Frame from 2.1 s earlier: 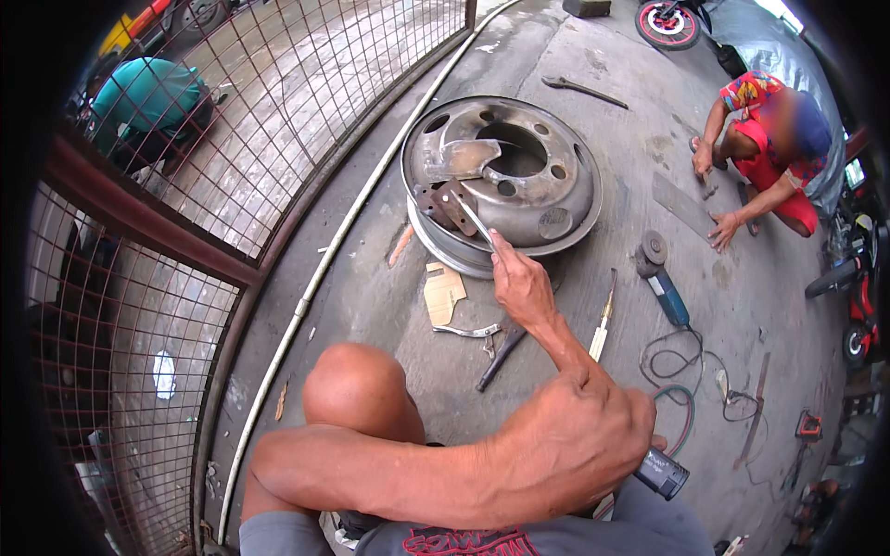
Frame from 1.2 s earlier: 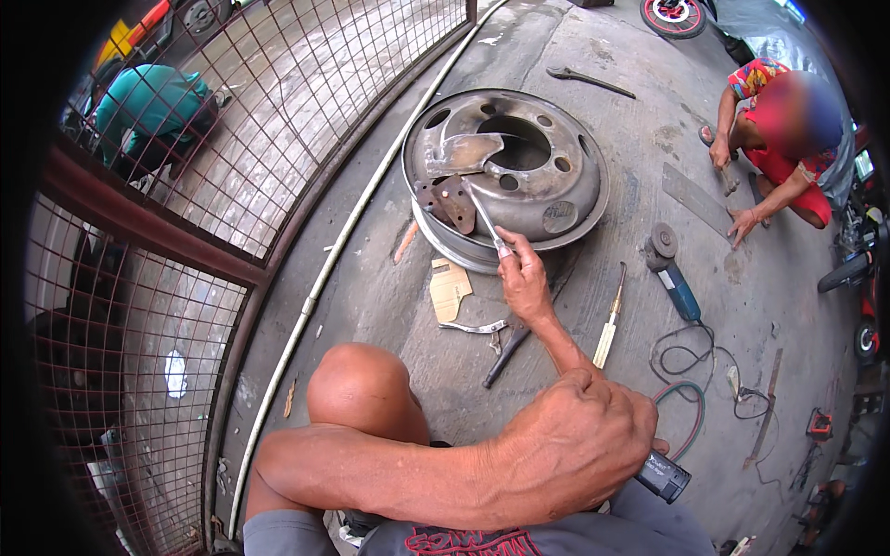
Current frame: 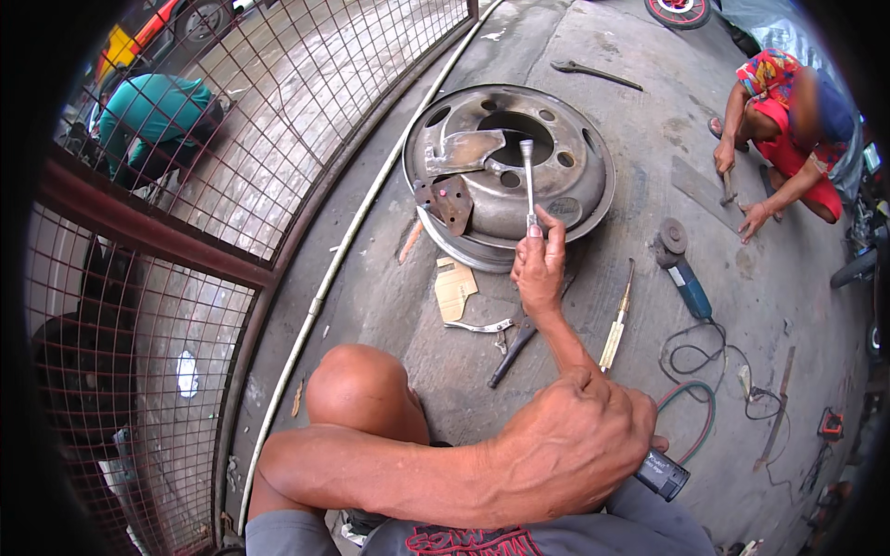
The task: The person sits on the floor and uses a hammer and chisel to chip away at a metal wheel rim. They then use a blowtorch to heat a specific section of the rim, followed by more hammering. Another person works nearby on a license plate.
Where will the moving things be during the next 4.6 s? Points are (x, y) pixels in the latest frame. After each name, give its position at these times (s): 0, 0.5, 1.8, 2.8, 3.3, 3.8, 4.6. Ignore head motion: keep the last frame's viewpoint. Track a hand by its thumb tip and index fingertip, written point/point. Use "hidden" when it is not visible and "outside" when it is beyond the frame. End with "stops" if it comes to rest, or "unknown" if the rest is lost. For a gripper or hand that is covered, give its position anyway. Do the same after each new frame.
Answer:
steel rod-shaped chipping tool: (530, 190) (467, 228) (487, 210) (469, 276) (470, 280) (451, 284) (434, 317)
rusty metal bracket: (445, 203) (447, 197) (427, 257) (427, 257) (433, 259) (437, 271) (423, 281)
dark blue lighter: (661, 473) (664, 470) (531, 523) (503, 521) (483, 506) (393, 450) (427, 474)
left hand: (623, 444)/(604, 417) (627, 441)/(607, 413) (499, 459)/(483, 444) (513, 472)/(507, 443) (497, 466)/(498, 426) (385, 439)/(395, 383) (392, 457)/(379, 417)
right hand: (530, 228)/(530, 211) (483, 259)/(478, 243) (477, 254)/(491, 237) (467, 283)/(474, 286) (471, 292)/(482, 296) (461, 306)/(473, 312) (428, 346)/(432, 353)

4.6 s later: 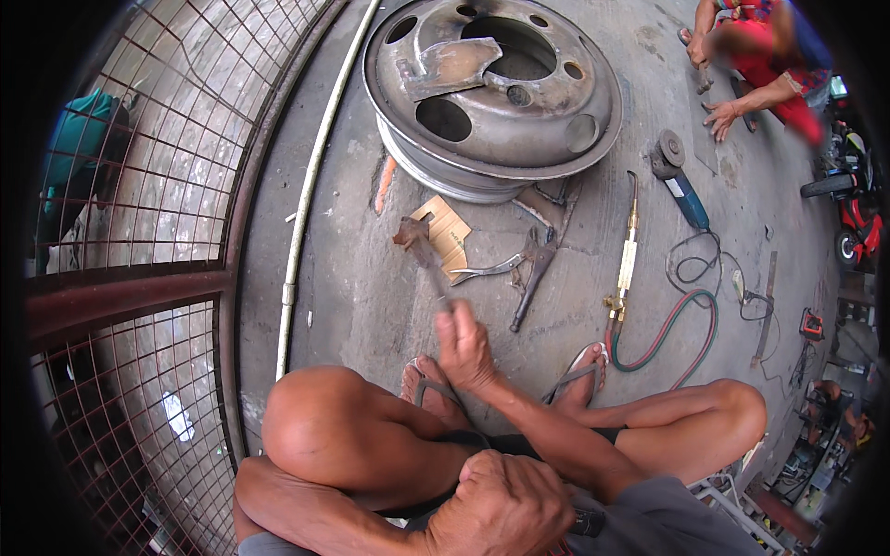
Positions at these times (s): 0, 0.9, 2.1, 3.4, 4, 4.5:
steel rod-shaped chipping tool: (435, 275) (457, 300) (391, 247) (403, 229) (418, 220) (424, 205)
rusty metal bracket: (413, 236) (433, 233) (373, 222) (372, 217) (371, 224) (371, 224)
dark blue lighter: (585, 521) (588, 511) (574, 520) outside outside outside
left hand: (519, 509)/(498, 483) (524, 494)/(520, 457) (520, 505)/(485, 471) (442, 521)/(425, 504) (500, 531)/(500, 489) (502, 522)/(492, 482)
right hand: (440, 313)/(442, 318) (468, 321)/(453, 342) (401, 283)/(415, 294) (411, 260)/(430, 266) (431, 253)/(443, 264) (438, 242)/(443, 259)

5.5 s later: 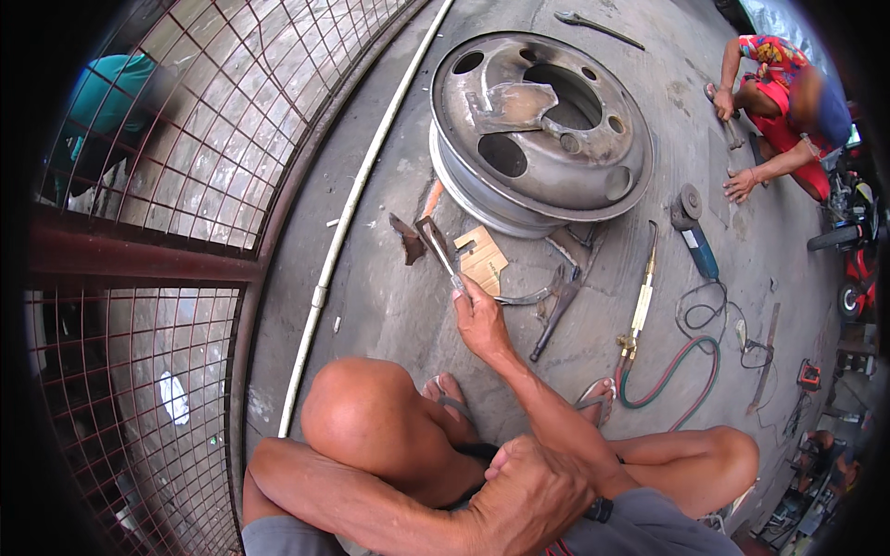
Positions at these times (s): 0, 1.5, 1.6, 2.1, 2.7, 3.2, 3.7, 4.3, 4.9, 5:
steel rod-shaped chipping tool: (445, 259) (464, 275) (473, 261) (445, 280) (452, 279) (456, 298) (449, 312) stops
dark blue lighter: (598, 509) (610, 468) (607, 469) (608, 480) (607, 487) (610, 489) (635, 463) (662, 318) (699, 107) (694, 103)
brass cutting torch: (644, 299) (644, 299) (644, 299) (644, 299) (644, 299) (644, 299) (649, 303) (671, 294) (738, 248) (735, 245)
left hand: (565, 489)/(561, 438) (556, 463)/(537, 428) (552, 465)/(536, 429) (535, 467)/(544, 433) (537, 476)/(546, 438) (531, 472)/(557, 434) (555, 435)/(557, 415) (654, 345)/(634, 323) (715, 132)/(681, 123) (718, 129)/(675, 119)
right hand: (458, 291)/(460, 275) (466, 308)/(477, 283) (471, 307)/(484, 279) (459, 320)/(466, 292) (461, 315)/(468, 291) (460, 335)/(466, 329) (619, 354)/(651, 318) (660, 338)/(653, 325) (717, 346)/(717, 333) (717, 345)/(716, 331)

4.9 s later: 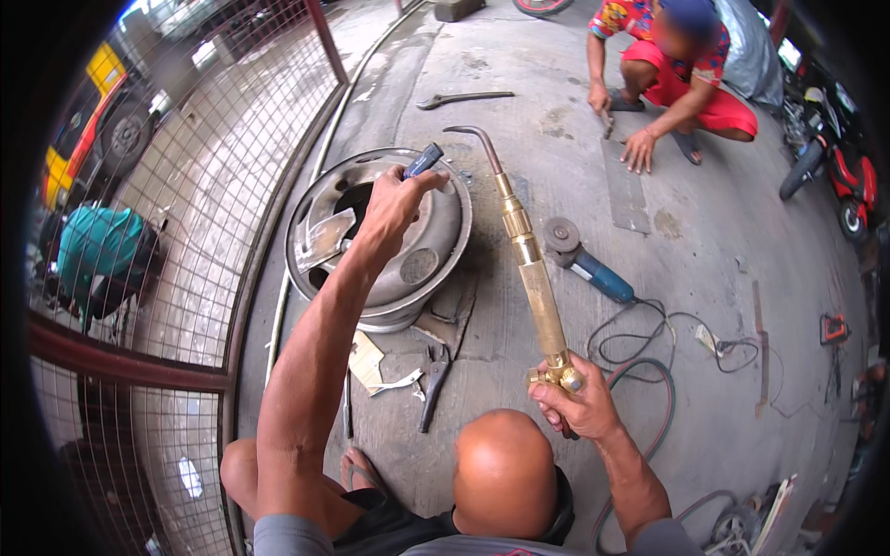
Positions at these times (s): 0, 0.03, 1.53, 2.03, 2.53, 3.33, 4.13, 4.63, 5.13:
dark blue lighter: (423, 161) (414, 163) (286, 329) (279, 349) (322, 351) stops
brass cutting torch: (534, 271) (526, 270) (258, 360) (256, 386) (293, 392) stops
left hand: (443, 174)/(425, 185) (438, 172)/(418, 186) (280, 309)/(319, 318) (277, 341)/(311, 357) (330, 344)/(356, 360) stops
right hand: (531, 390)/(539, 374) (529, 389)/(537, 373) (359, 393)/(377, 372) (337, 412)/(347, 393) (350, 406)/(365, 396) stops

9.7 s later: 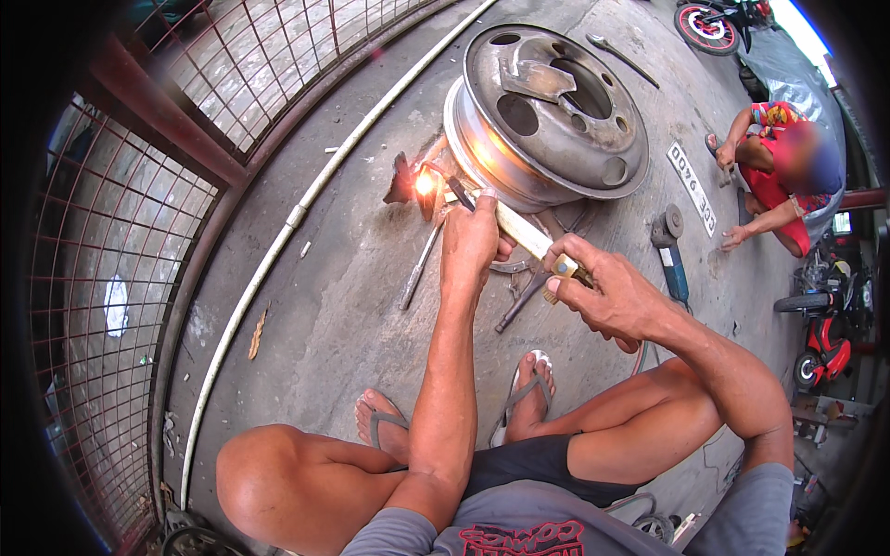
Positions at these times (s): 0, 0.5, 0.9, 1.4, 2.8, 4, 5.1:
steel rod-shaped chipping tool: (420, 265) (420, 265) (420, 265) (420, 265) (419, 219) (435, 208) (433, 220)
dark blue lighter: (462, 193) (507, 183) (669, 274) hidden (602, 424) (599, 427) (595, 422)
brass cutting torch: (515, 225) (572, 199) (738, 250) (648, 285) (608, 253) stops
left hand: (488, 192)/(503, 221) (542, 175)/(555, 214) (699, 272)/(673, 283) (757, 61)/(692, 57) (545, 397)/(518, 390) (563, 393)/(514, 404) (564, 392)/(513, 404)
right hand: (555, 283)/(556, 272) (625, 284)/(624, 214) (691, 327)/(707, 294) (624, 325)/(606, 318) (423, 257)/(434, 253) (436, 247)/(446, 243) (444, 242)/(447, 244)

